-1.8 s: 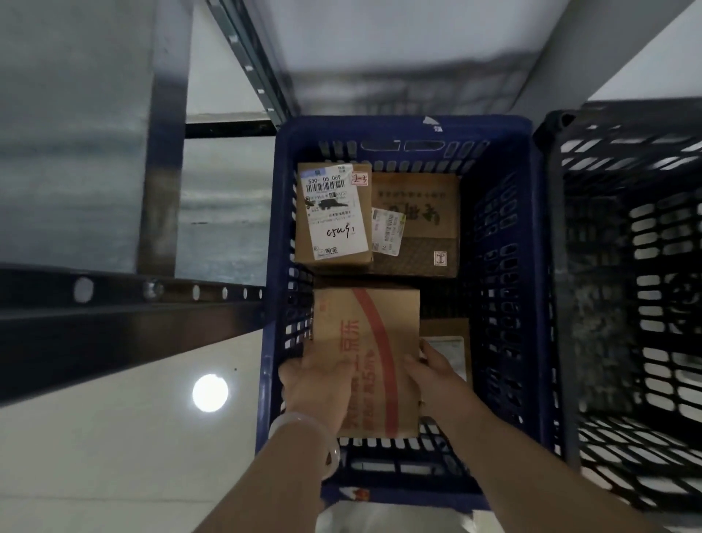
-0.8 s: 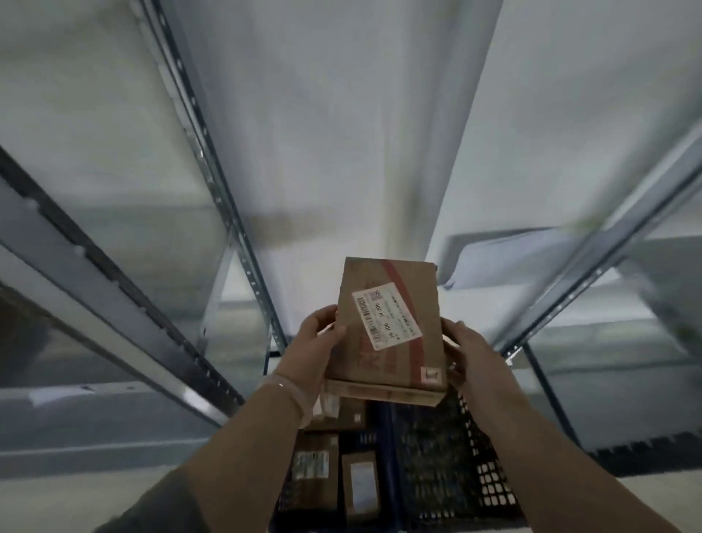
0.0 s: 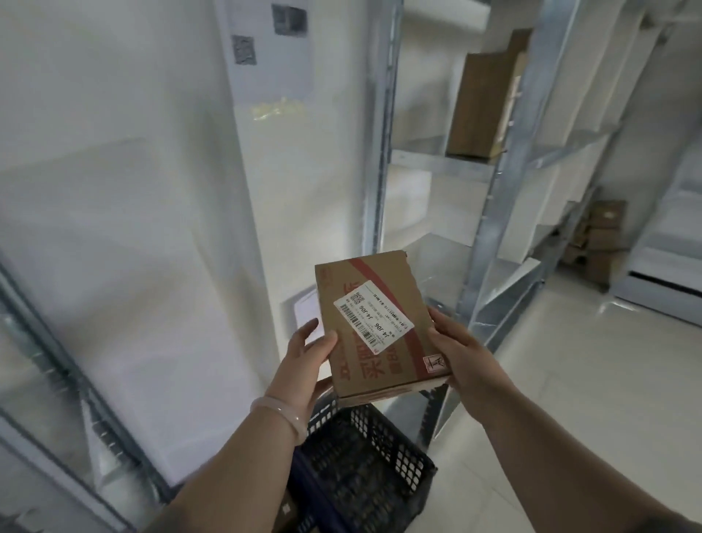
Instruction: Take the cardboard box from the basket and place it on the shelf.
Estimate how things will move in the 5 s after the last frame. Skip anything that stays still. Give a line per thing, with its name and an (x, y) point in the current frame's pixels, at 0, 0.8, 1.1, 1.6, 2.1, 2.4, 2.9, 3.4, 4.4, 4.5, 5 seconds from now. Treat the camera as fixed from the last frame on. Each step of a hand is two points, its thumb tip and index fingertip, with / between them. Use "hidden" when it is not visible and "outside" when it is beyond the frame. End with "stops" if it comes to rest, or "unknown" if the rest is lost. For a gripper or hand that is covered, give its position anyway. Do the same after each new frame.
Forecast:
cardboard box with red print: (378, 326) (642, 341) (672, 367) (634, 339) (620, 278) (600, 253) (530, 236) (486, 237) (462, 245) stops
left hand: (334, 336)/(324, 318) (668, 392)/(612, 354) (656, 342)/(568, 304) (626, 296)/(614, 290) (615, 248)/(594, 241) (602, 237)/(591, 226) (534, 233)/(520, 223) (491, 238)/(481, 227) (466, 249)/(454, 239) (467, 248)/(449, 241) (515, 238)/(492, 242)
right hand: (428, 332)/(419, 307) outside outside (701, 307)/outside (655, 267)/(646, 251) (624, 240)/(614, 227) (556, 225)/(539, 219) (506, 221)/(489, 226) (491, 240)/(470, 231) (494, 239)/(472, 230) (505, 249)/(484, 244)

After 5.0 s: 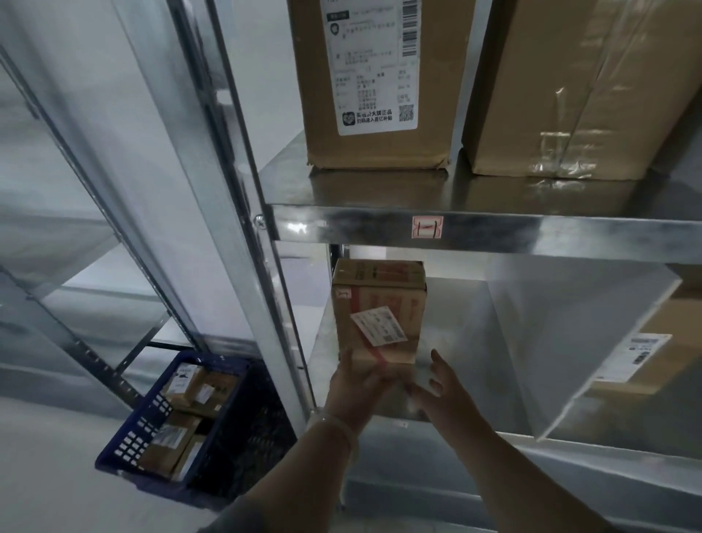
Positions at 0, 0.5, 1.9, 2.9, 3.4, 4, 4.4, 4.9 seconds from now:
taped cardboard box with wide label: hidden hidden (171, 444) (171, 444) (171, 444) (174, 446) (169, 432) (156, 371)
left hand: (405, 368)/(385, 343) (263, 485)/(259, 428) (25, 362)/(31, 358) (138, 418)/(145, 411) (164, 435)/(168, 428) (164, 442)/(166, 425) (154, 425)/(160, 421) (129, 365)/(137, 356)
right hand: (396, 372)/(421, 342) (286, 466)/(310, 438) (98, 346)/(131, 347) (155, 432)/(172, 434) (166, 446)/(177, 443) (161, 455)/(173, 448) (160, 429)/(175, 434) (149, 367)/(177, 367)

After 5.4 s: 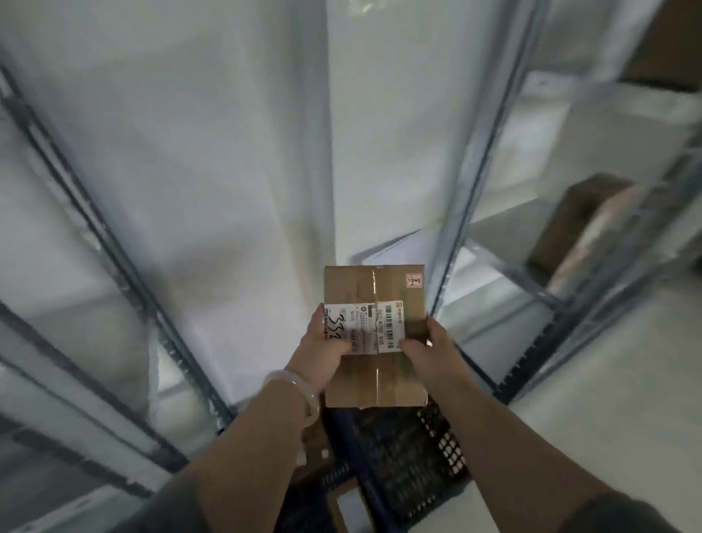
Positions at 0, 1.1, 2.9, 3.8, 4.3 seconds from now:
taped cardboard box with wide label: (375, 335) outside (635, 214) (646, 196) (654, 195)
left hand: (351, 343)/(356, 308) outside (652, 235)/(608, 220) (665, 221)/(615, 207) (674, 225)/(647, 211)
right hand: (400, 339)/(402, 321) outside (660, 230)/(645, 217) (671, 198)/(657, 190) (679, 223)/(652, 217)

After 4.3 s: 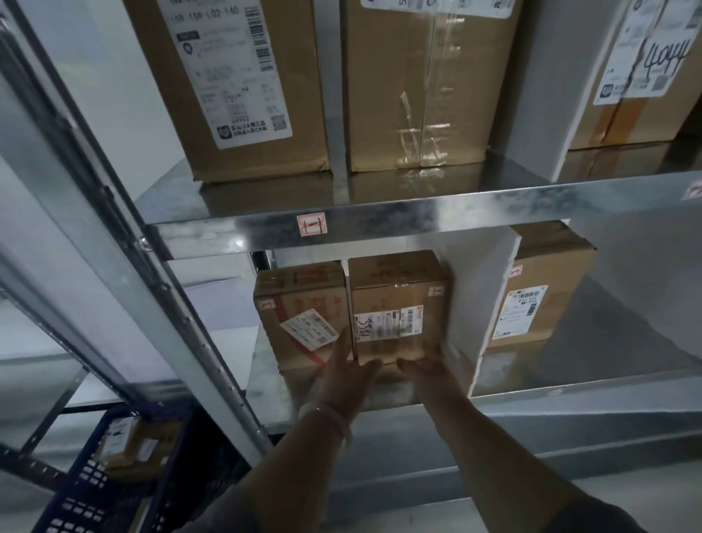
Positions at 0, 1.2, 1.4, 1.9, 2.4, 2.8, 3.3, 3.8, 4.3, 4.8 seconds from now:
small box with blacked-out label: (118, 438) (118, 438) (118, 438) (118, 438) (118, 438) (118, 438) (119, 436) (113, 411) (31, 344) outside
left hand: (383, 361)/(370, 329) outside outside outside (11, 422)/(24, 414) (84, 432)/(92, 420) (108, 443)/(114, 431) (101, 408)/(111, 405) (23, 329)/(36, 317) outside
right hand: (389, 360)/(409, 338) outside/(39, 507) outside/(41, 456) (23, 385)/(47, 382) (57, 428)/(78, 423) (116, 433)/(130, 428) (122, 449)/(130, 436) (123, 409)/(122, 401) (44, 340)/(50, 328) outside

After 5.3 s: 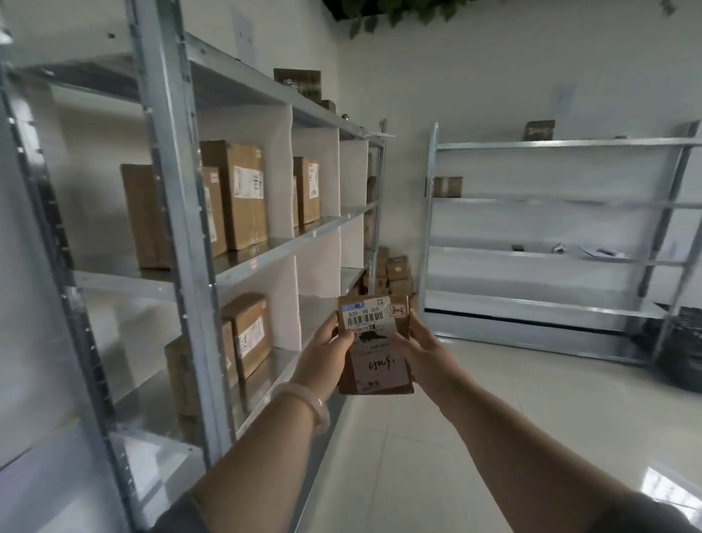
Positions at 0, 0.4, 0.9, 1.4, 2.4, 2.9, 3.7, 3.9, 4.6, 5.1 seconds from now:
small box with blacked-out label: (375, 344) (372, 311) (385, 283) (399, 262) (362, 248) (333, 263) (318, 269) stops
left hand: (349, 327)/(362, 315) (353, 299)/(359, 291) (376, 272)/(378, 268) (392, 254)/(393, 251) (357, 242)/(359, 240) (334, 258)/(328, 263) (325, 274)/(313, 267) (326, 270)/(311, 267) (350, 265)/(339, 267) (374, 278)/(366, 282)
right hand: (388, 332)/(390, 308) (382, 305)/(384, 289) (393, 280)/(396, 269) (404, 258)/(403, 250) (365, 244)/(360, 240) (341, 260)/(335, 256) (333, 269)/(324, 263) (333, 265)/(326, 261) (350, 267)/(345, 265) (370, 276)/(360, 280)

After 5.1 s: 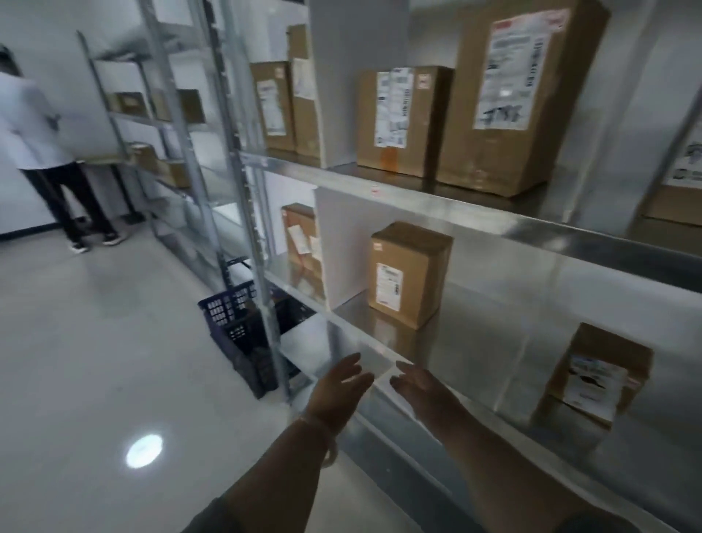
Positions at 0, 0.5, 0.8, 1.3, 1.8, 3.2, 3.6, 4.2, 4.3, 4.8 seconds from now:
small flat box with white label: hidden hidden hidden hidden (236, 329) (236, 329) (237, 328) (233, 332) (232, 328) (243, 275)
left hand: (371, 376)/(363, 358) (118, 324)/(127, 315) (110, 293)/(114, 288) (124, 230)/(124, 230) (158, 217)/(161, 216) (233, 280)/(239, 282) (238, 316)/(242, 316) (233, 320)/(237, 322) (231, 318)/(236, 319) (239, 268)/(246, 266)
right hand: (390, 376)/(393, 359) (150, 305)/(165, 296) (148, 284)/(164, 278) (149, 233)/(160, 235) (191, 215)/(194, 219) (233, 283)/(239, 290) (236, 321)/(243, 329) (232, 327)/(237, 329) (231, 324)/(236, 322) (242, 275)/(250, 270)

